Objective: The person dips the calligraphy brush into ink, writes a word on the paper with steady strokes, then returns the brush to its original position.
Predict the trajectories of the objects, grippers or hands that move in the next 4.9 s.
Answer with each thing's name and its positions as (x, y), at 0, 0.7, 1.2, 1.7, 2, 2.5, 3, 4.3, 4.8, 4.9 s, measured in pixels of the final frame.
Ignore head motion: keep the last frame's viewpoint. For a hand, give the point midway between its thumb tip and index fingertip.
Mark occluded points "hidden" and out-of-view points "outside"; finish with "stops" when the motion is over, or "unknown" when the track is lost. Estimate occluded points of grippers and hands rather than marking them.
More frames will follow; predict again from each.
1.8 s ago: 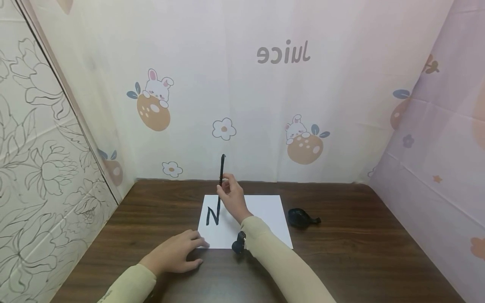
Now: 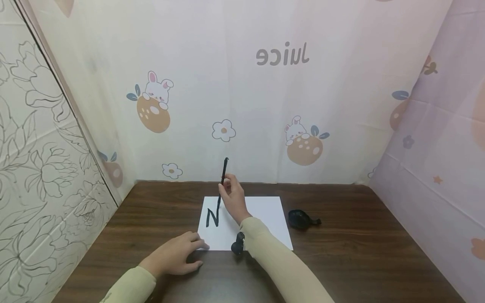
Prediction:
black calligraphy brush: (222, 184) (224, 183) (228, 179) (229, 180) (229, 180) (230, 181) (230, 181) (231, 184) stops
right hand: (227, 181) (228, 180) (233, 177) (234, 178) (234, 178) (235, 179) (236, 180) stops

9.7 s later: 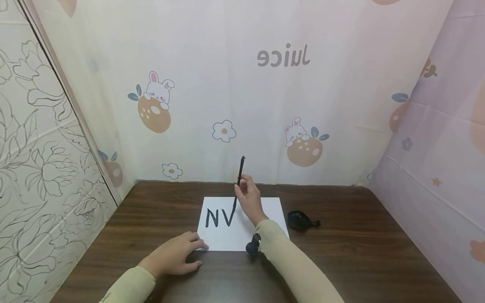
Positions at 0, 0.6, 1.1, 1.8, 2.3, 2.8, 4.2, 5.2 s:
black calligraphy brush: (239, 183) (240, 182) (240, 182) (242, 181) (246, 179) (248, 180) (248, 183) (249, 184)
right hand: (244, 183) (245, 181) (245, 181) (247, 180) (251, 177) (253, 177) (254, 181) (254, 183)

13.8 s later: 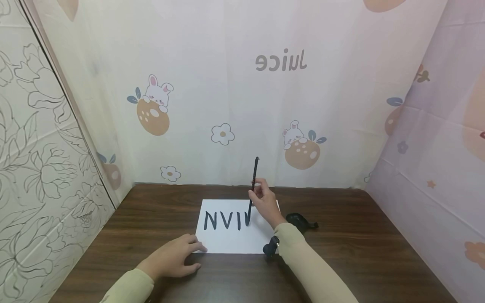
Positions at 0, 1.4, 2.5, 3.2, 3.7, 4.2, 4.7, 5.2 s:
black calligraphy brush: (252, 190) (252, 192) (258, 183) (258, 182) (258, 183) (260, 184) stops
right hand: (257, 188) (257, 189) (264, 180) (264, 180) (264, 181) stops

